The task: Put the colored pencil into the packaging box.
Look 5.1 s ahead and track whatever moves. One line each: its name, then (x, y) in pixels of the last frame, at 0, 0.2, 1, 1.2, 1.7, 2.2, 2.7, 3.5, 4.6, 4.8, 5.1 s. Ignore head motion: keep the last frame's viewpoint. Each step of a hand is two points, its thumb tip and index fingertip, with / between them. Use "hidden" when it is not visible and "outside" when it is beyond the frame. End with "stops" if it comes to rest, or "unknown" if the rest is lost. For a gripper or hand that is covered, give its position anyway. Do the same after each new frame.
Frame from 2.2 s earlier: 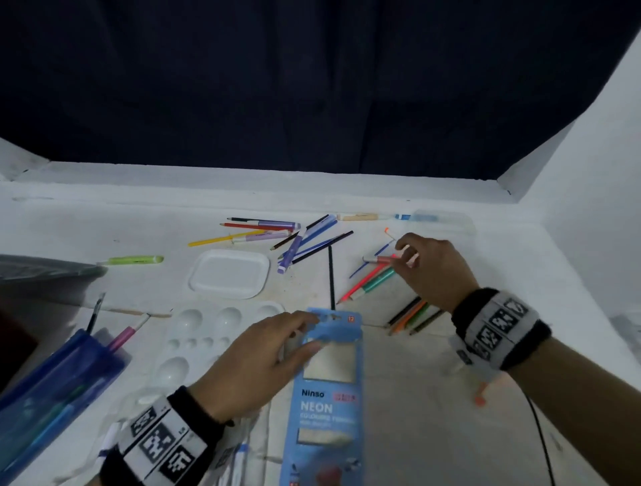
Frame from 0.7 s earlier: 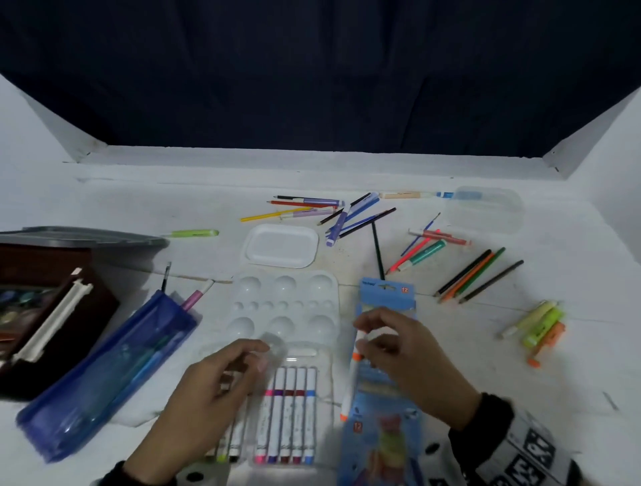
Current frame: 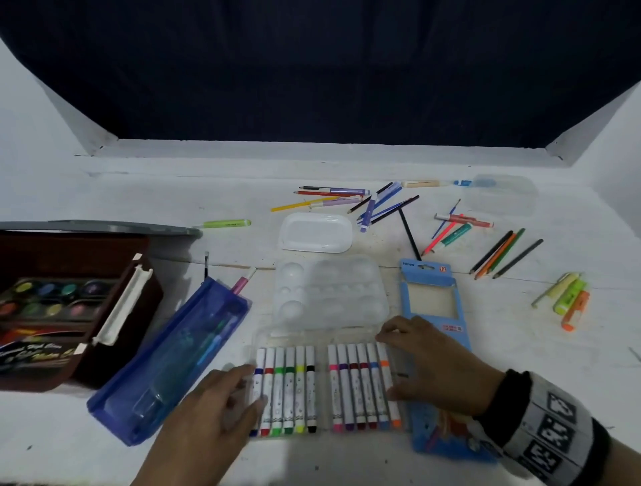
white marker with orange cap: (389, 385) (329, 436) (329, 436) (329, 436) hidden hidden hidden hidden hidden hidden hidden
clear plastic marker case: (322, 386) (322, 386) (312, 387) (318, 403) (328, 399) (318, 387) (314, 383) (314, 379) (66, 298) (84, 299) (111, 299)
left hand: (264, 403)/(262, 363) (268, 408)/(267, 371) (295, 374)/(311, 331) (306, 423)/(334, 382) (339, 474)/(312, 375) (321, 445)/(306, 359) (306, 441)/(295, 371) (319, 447)/(302, 366) outside outside outside
right hand: (376, 388)/(370, 342) (373, 396)/(373, 353) (361, 427)/(350, 386) (398, 420)/(394, 403) (375, 406)/(356, 345) (352, 422)/(331, 345) (368, 444)/(353, 366) (349, 431)/(327, 347) outside/(44, 279) outside/(50, 280) (41, 337)/(77, 281)

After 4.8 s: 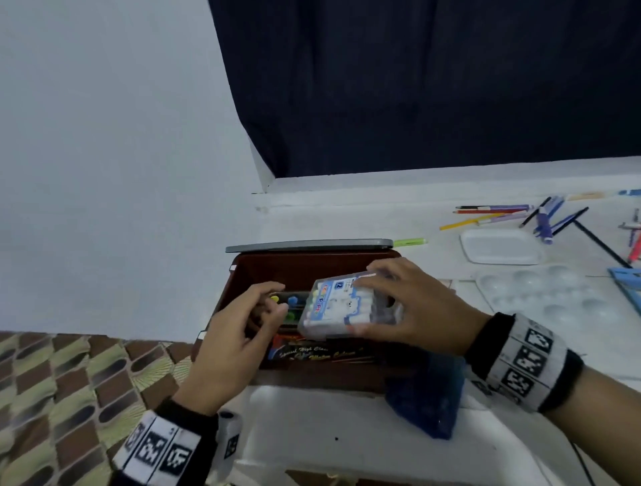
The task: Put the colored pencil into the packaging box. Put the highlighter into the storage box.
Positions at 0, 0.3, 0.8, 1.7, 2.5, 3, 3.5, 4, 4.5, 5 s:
clear plastic marker case: (346, 306) (343, 309) (339, 309) (330, 306) stops
white rectangular lid: (503, 246) (503, 246) (503, 246) (503, 246) (503, 246) (525, 239) (551, 232) outside outside outside
left hand: (283, 309)/(288, 291) (286, 316)/(288, 299) (291, 316)/(296, 303) (523, 316)/(514, 308) (597, 269)/(596, 257) (530, 248)/(520, 221) (531, 246)/(531, 217) (621, 185)/(632, 177) (626, 250)/(625, 221) (563, 348)/(546, 326)
right hand: (359, 332)/(355, 285) (355, 334)/(349, 289) (354, 329)/(349, 295) (606, 328)/(614, 321) outside outside outside outside outside outside

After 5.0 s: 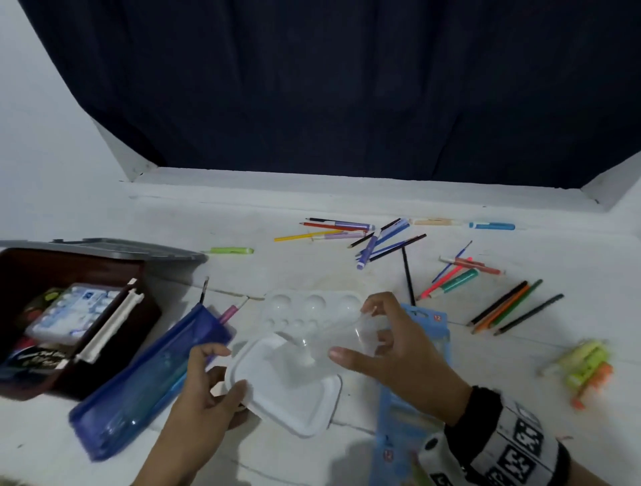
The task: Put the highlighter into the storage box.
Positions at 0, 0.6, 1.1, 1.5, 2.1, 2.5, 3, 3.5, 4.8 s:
white rectangular lid: (283, 385) (312, 401) stops
clear plastic container: (329, 348) (281, 399) (289, 402) (301, 392) (309, 383) (312, 385) stops
purple highlighter: (368, 251) (368, 251) (368, 251) (368, 251) (368, 251) (368, 251) (368, 251) (370, 245) (266, 291)
teal green highlighter: (456, 283) (456, 283) (456, 283) (456, 283) (456, 283) (456, 283) (456, 283) (450, 287) (350, 306)
left hand: (246, 385)/(234, 360) (210, 379)/(221, 375) (246, 368)/(257, 340) (263, 356)/(274, 332) (258, 361)/(274, 337) (262, 360)/(280, 331) (324, 285)/(326, 283) (372, 262)/(371, 260) (246, 296)/(267, 290)
right hand: (335, 356)/(361, 314) (279, 446)/(308, 365) (314, 393)/(313, 375) (337, 388)/(324, 369) (339, 375)/(332, 357) (337, 390)/(342, 348) (441, 319)/(433, 313) (467, 287)/(447, 272) (368, 309)/(360, 309)

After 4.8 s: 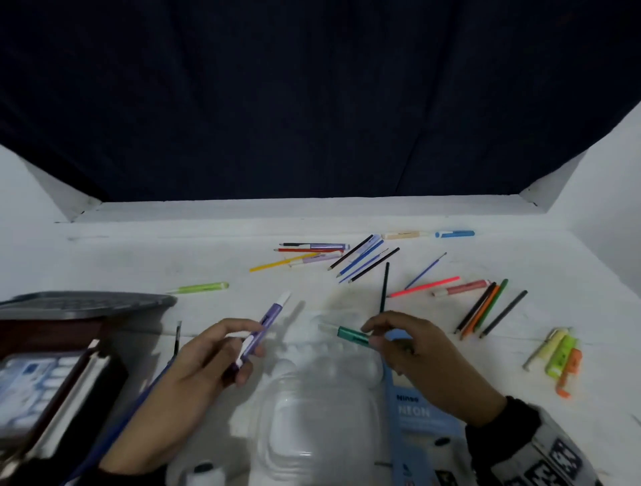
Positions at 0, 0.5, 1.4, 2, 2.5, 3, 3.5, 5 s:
purple highlighter: (260, 333) (258, 416) (314, 423) (318, 423) (317, 424) (312, 424) stops
teal green highlighter: (353, 336) (355, 389) (318, 406) (317, 410) stops
magenta pink highlighter: (212, 358) (212, 358) (212, 358) (212, 358) (212, 358) hidden hidden (224, 367)
lavender highlighter: (316, 259) (316, 259) (316, 259) (316, 259) (316, 259) (316, 259) (316, 259) (304, 308)
left hand: (240, 343)/(264, 333) (262, 433)/(261, 412) (292, 430)/(293, 424) (293, 434)/(290, 427) (296, 423)/(295, 416) (212, 354)/(206, 346) (220, 353)/(223, 351) (217, 386)/(224, 369)
right hand: (372, 337)/(364, 337) (365, 390)/(356, 383) (332, 402)/(335, 399) (330, 410)/(322, 406) (331, 410)/(328, 403) (326, 384)/(327, 383) (333, 306)/(334, 306) (325, 313)/(319, 308)

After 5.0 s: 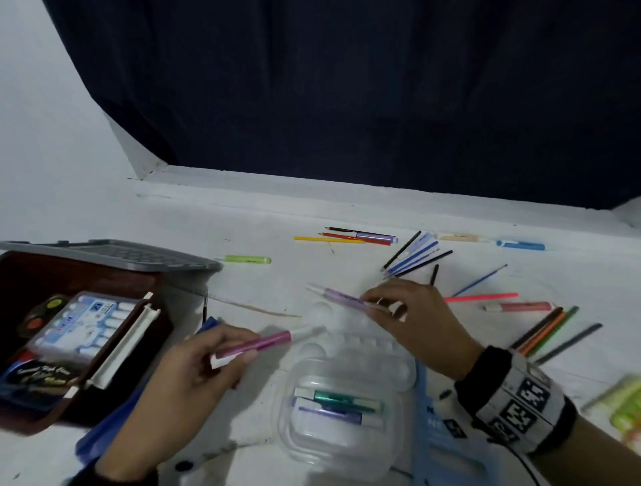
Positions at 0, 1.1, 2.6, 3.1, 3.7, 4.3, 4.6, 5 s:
magenta pink highlighter: (262, 344) (326, 443) (341, 441) stops
lavender highlighter: (346, 299) (332, 425) (346, 428) stops
pale yellow highlighter: (619, 397) (619, 397) (619, 397) (619, 397) (611, 389) (524, 372) (459, 450) (311, 395)
orange highlighter: outside outside outside outside (627, 423) (591, 371) (573, 385) (459, 397)
left hand: (254, 360)/(262, 345) (305, 445)/(318, 432) (430, 421)/(428, 408) (635, 424)/(625, 407) (600, 401)/(593, 399) (500, 389)/(513, 390) (439, 383)/(455, 401) (309, 386)/(329, 361)
right hand: (368, 308)/(362, 302) (359, 439)/(354, 441) (527, 422)/(527, 426) outside outside/(636, 414) (608, 389)/(602, 380) (582, 399)/(567, 383) (474, 410)/(450, 401)

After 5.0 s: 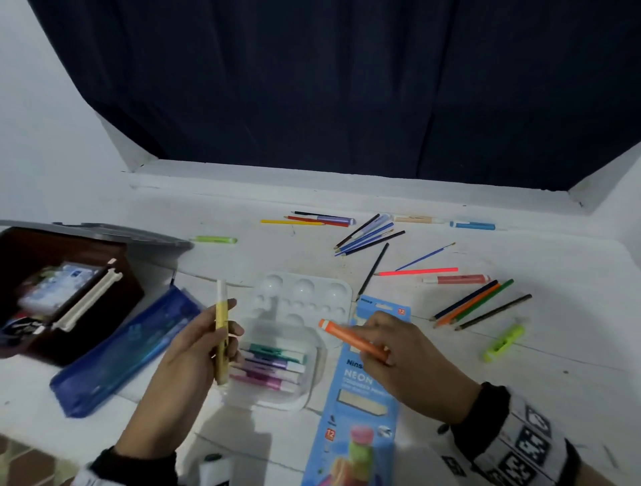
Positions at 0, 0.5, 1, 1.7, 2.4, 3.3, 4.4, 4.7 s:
pale yellow highlighter: (221, 333) (157, 328) (169, 311) (263, 355) (275, 358) (271, 352) stops
orange highlighter: (354, 341) (255, 341) (257, 345) (275, 347) (281, 347) (273, 342) stops
neon yellow-green highlighter: (504, 343) (504, 343) (504, 343) (504, 343) (504, 343) (504, 343) (561, 310) (561, 311)
coral red highlighter: (458, 280) (458, 280) (458, 280) (458, 280) (458, 280) (458, 280) (472, 279) (473, 286)
left hand: (222, 326)/(241, 307) (160, 332)/(167, 320) (157, 302)/(166, 296) (248, 353)/(268, 350) (264, 372)/(270, 358) (281, 325)/(281, 325) (474, 279)/(477, 272) (471, 290)/(476, 289)
right hand: (363, 350)/(345, 344) (265, 346)/(265, 348) (277, 363)/(274, 358) (286, 347)/(285, 335) (292, 345)/(285, 344) (357, 343)/(353, 331) (554, 311)/(555, 312) (560, 308)/(554, 301)

